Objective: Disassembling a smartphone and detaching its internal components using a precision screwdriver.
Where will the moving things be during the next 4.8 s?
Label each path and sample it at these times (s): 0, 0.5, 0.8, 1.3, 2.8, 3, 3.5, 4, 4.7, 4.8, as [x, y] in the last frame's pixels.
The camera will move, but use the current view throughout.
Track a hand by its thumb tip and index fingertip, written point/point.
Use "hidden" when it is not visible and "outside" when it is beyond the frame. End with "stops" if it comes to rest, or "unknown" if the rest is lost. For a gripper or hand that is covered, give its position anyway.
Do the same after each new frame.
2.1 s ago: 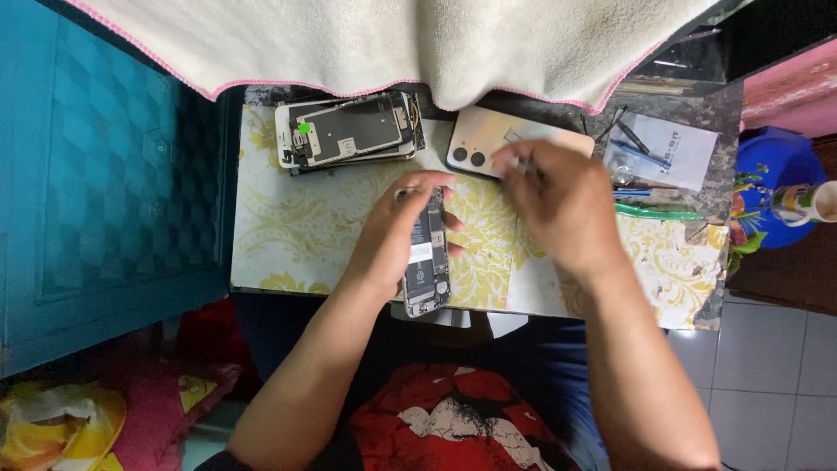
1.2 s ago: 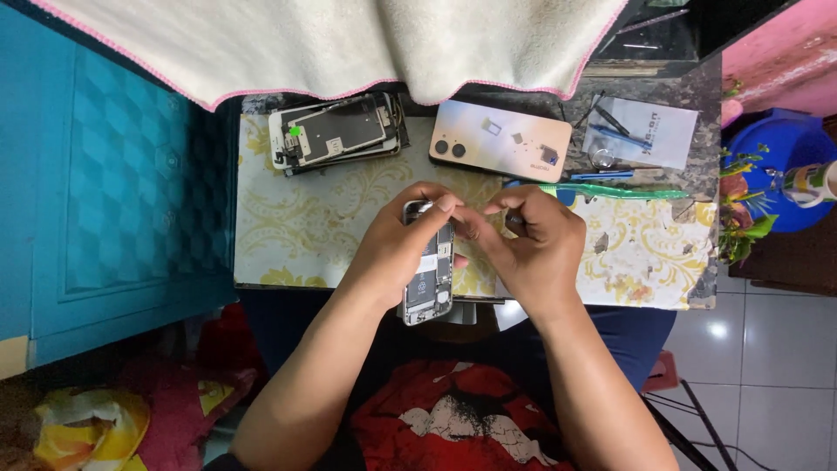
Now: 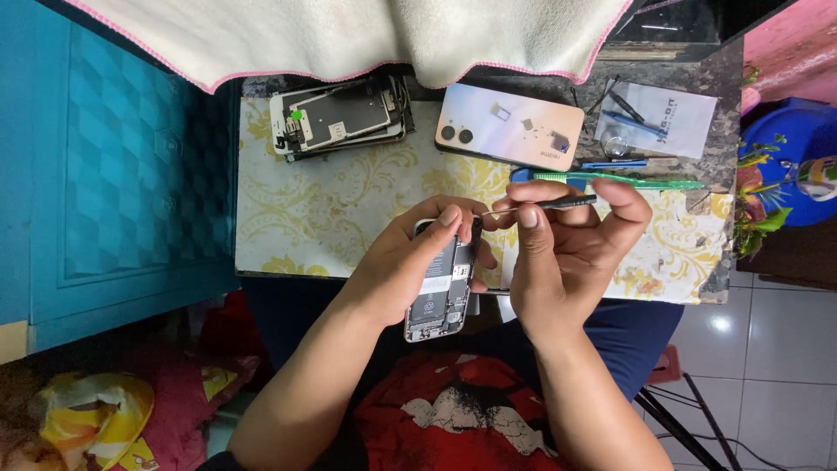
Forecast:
opened smartphone with exposed battery: [441, 280] [439, 282] [439, 282] [437, 284] [437, 285] [438, 285] [439, 286] [442, 298] stops
black precision screwdriver: [539, 205] [531, 217] [531, 218] [528, 220] [521, 209] [519, 205] [517, 210] stops
left hand: [458, 213]/[463, 242] [463, 222]/[473, 248] [465, 224]/[473, 249] [463, 229]/[487, 231] [464, 227]/[469, 254] [464, 221]/[470, 252] [389, 193]/[478, 210] [447, 212]/[464, 232] [454, 216]/[465, 237] [455, 215]/[464, 233]
right hand: [533, 208]/[591, 192] [517, 226]/[581, 213] [516, 228]/[583, 214] [514, 230]/[576, 213] [509, 220]/[567, 191] [508, 216]/[562, 190] [510, 219]/[565, 200] [505, 218]/[558, 198] [506, 220]/[556, 203] [505, 220]/[557, 207]

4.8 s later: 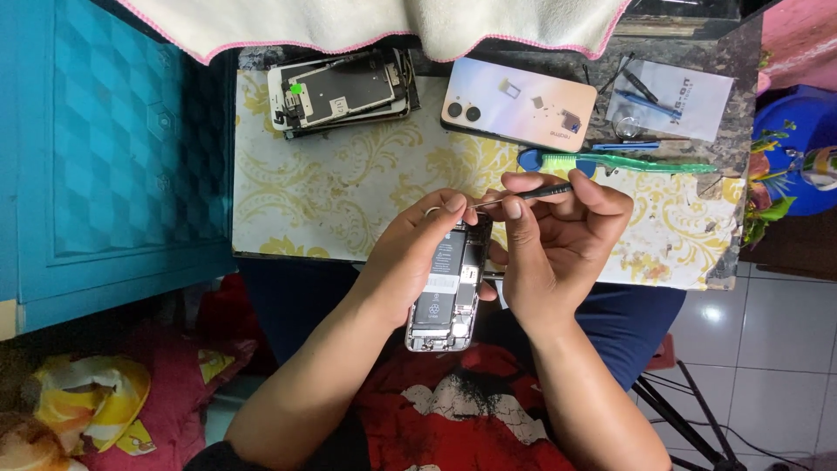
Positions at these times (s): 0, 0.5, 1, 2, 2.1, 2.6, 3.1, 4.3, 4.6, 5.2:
black precision screwdriver: [524, 195] [521, 210] [517, 210] [487, 213] [482, 214] [474, 215] [473, 219] [478, 237] [461, 236] [469, 238]
left hand: [464, 198]/[472, 218] [462, 199]/[468, 218] [463, 199]/[468, 222] [422, 197]/[481, 178] [423, 197]/[482, 176] [418, 198]/[478, 173] [419, 200]/[480, 174] [425, 204]/[481, 184] [423, 207]/[477, 185] [426, 206]/[483, 194]
right hand: [516, 204]/[573, 190] [515, 218]/[576, 217] [508, 219]/[562, 214] [489, 222]/[532, 208] [477, 221]/[523, 209] [468, 221]/[506, 210] [464, 226]/[504, 214] [467, 238]/[494, 228] [469, 243]/[492, 239] [479, 247]/[478, 227]

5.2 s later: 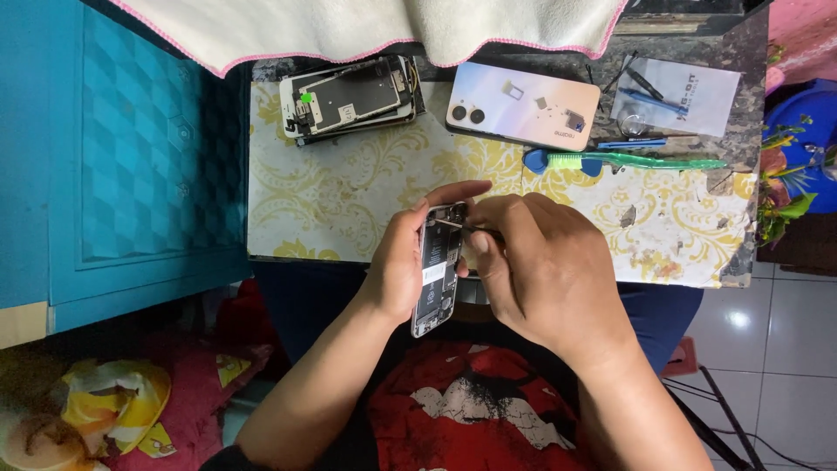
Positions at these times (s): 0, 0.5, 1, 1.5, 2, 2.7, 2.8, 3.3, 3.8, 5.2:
opened smartphone with exposed battery: [438, 270] [437, 271] [436, 274] [445, 282] [443, 278] [437, 274] [435, 270] [435, 253] [433, 252] [426, 258]
black precision screwdriver: [471, 229] [470, 229] [473, 232] [475, 246] [478, 244] [469, 237] [469, 233] [466, 208] [471, 217] [462, 235]
left hand: [430, 202]/[486, 189] [427, 203]/[484, 190] [426, 206]/[485, 196] [431, 218]/[504, 210] [436, 216]/[498, 209] [425, 210]/[485, 204] [421, 206]/[483, 200] [415, 187]/[482, 182] [410, 186]/[481, 179] [407, 199]/[481, 180]
right hand: [479, 237]/[480, 219] [482, 232]/[487, 222] [478, 233]/[491, 224] [471, 241]/[493, 257] [485, 244]/[495, 240] [467, 238]/[481, 230] [473, 235]/[476, 220] [473, 210]/[470, 199] [477, 216]/[475, 209] [462, 239]/[462, 227]

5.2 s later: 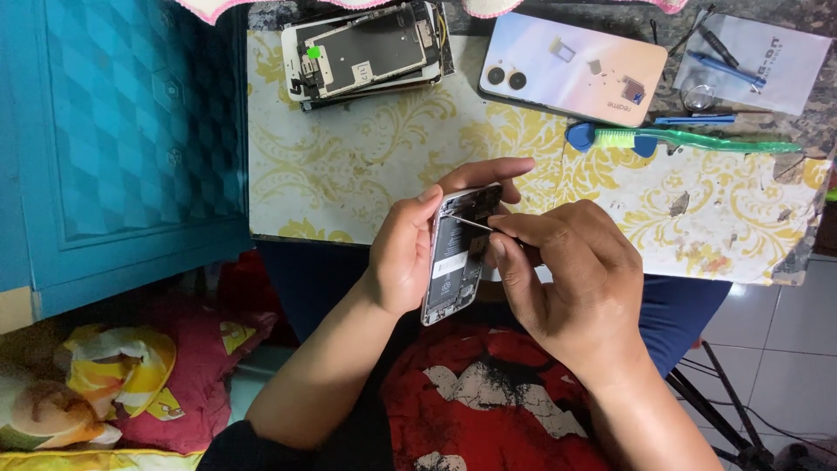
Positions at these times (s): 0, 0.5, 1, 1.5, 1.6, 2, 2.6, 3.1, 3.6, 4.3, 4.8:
opened smartphone with exposed battery: [458, 258] [449, 253] [437, 247] [422, 241] [423, 242] [425, 243] [423, 244] [422, 243] [420, 244] [419, 245] [424, 241]
black precision screwdriver: [502, 234] [477, 221] [454, 208] [433, 197] hidden hidden hidden hidden hidden hidden [488, 182]
left hand: [439, 190]/[526, 167] [438, 188]/[509, 168] [435, 183]/[490, 162] [411, 165]/[479, 158] [410, 166]/[477, 155] [413, 166]/[481, 160] [416, 168]/[482, 164] [412, 166]/[465, 176] [411, 169]/[480, 164] [411, 170]/[474, 170] [415, 162]/[455, 154]
right hand: [504, 239]/[501, 224] [484, 226]/[518, 236] [448, 220]/[489, 220] [443, 203]/[467, 198] [437, 195]/[477, 209] [430, 203]/[481, 217] [438, 205]/[464, 198] [440, 212]/[438, 175] [432, 202]/[471, 205] [442, 192]/[451, 180] [507, 167]/[503, 194]

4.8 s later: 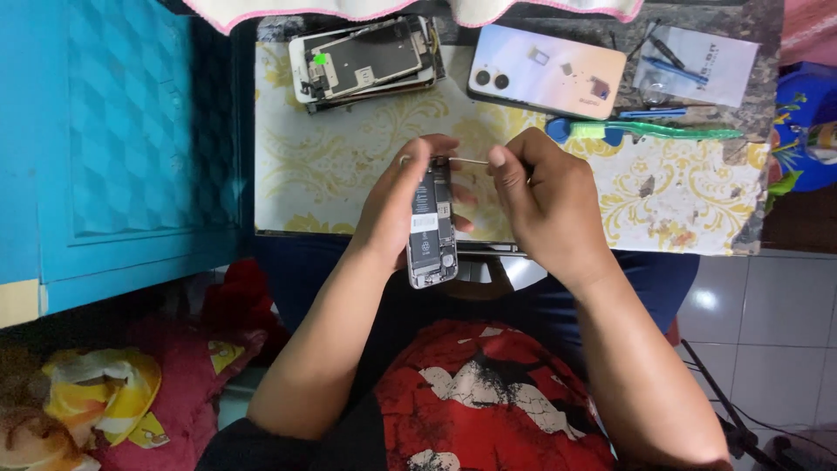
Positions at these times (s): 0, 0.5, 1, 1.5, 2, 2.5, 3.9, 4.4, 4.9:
opened smartphone with exposed battery: [429, 222] [447, 196] [421, 196] [437, 198] [435, 199] [430, 208] [416, 218] stops
black precision screwdriver: [487, 162] [549, 131] [727, 148] [712, 179] [662, 181] [527, 72] [431, 173] [416, 175] [418, 172]
left hand: [420, 147]/[454, 145] [460, 116]/[469, 111] [396, 130]/[418, 117] [411, 137]/[430, 123] [402, 138]/[424, 122] [391, 149]/[427, 133] [383, 168]/[431, 118] stops
right hand: [503, 146]/[499, 174] [568, 111]/[544, 151] [714, 143]/[721, 148] [713, 189]/[685, 156] [656, 183]/[654, 162] [520, 79]/[508, 64] [426, 171]/[433, 171] [425, 176]/[423, 172] [430, 162]/[444, 181]

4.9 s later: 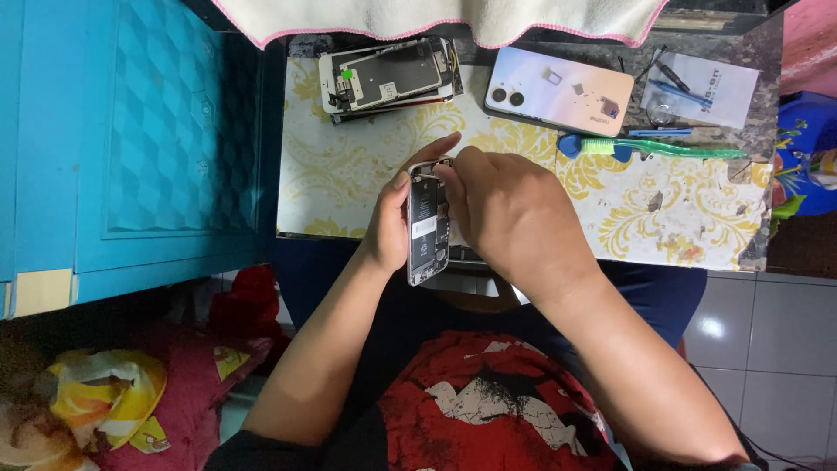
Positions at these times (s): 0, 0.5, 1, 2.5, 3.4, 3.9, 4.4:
opened smartphone with exposed battery: [429, 224] [428, 226] [431, 222] [485, 214] stops
black precision screwdriver: [436, 177] [438, 175] [457, 158] [499, 134] stops
left hand: [401, 172]/[448, 130] [404, 170]/[448, 132] [404, 166]/[454, 131] [452, 149]/[494, 150] [453, 152]/[498, 125] [445, 152]/[490, 142] [457, 145]/[502, 148]
right hand: [447, 169]/[459, 187] [437, 178]/[438, 174] [430, 164]/[468, 124] [492, 143]/[514, 113] [500, 145]/[529, 113] [494, 146]/[516, 115] [500, 139]/[524, 102]

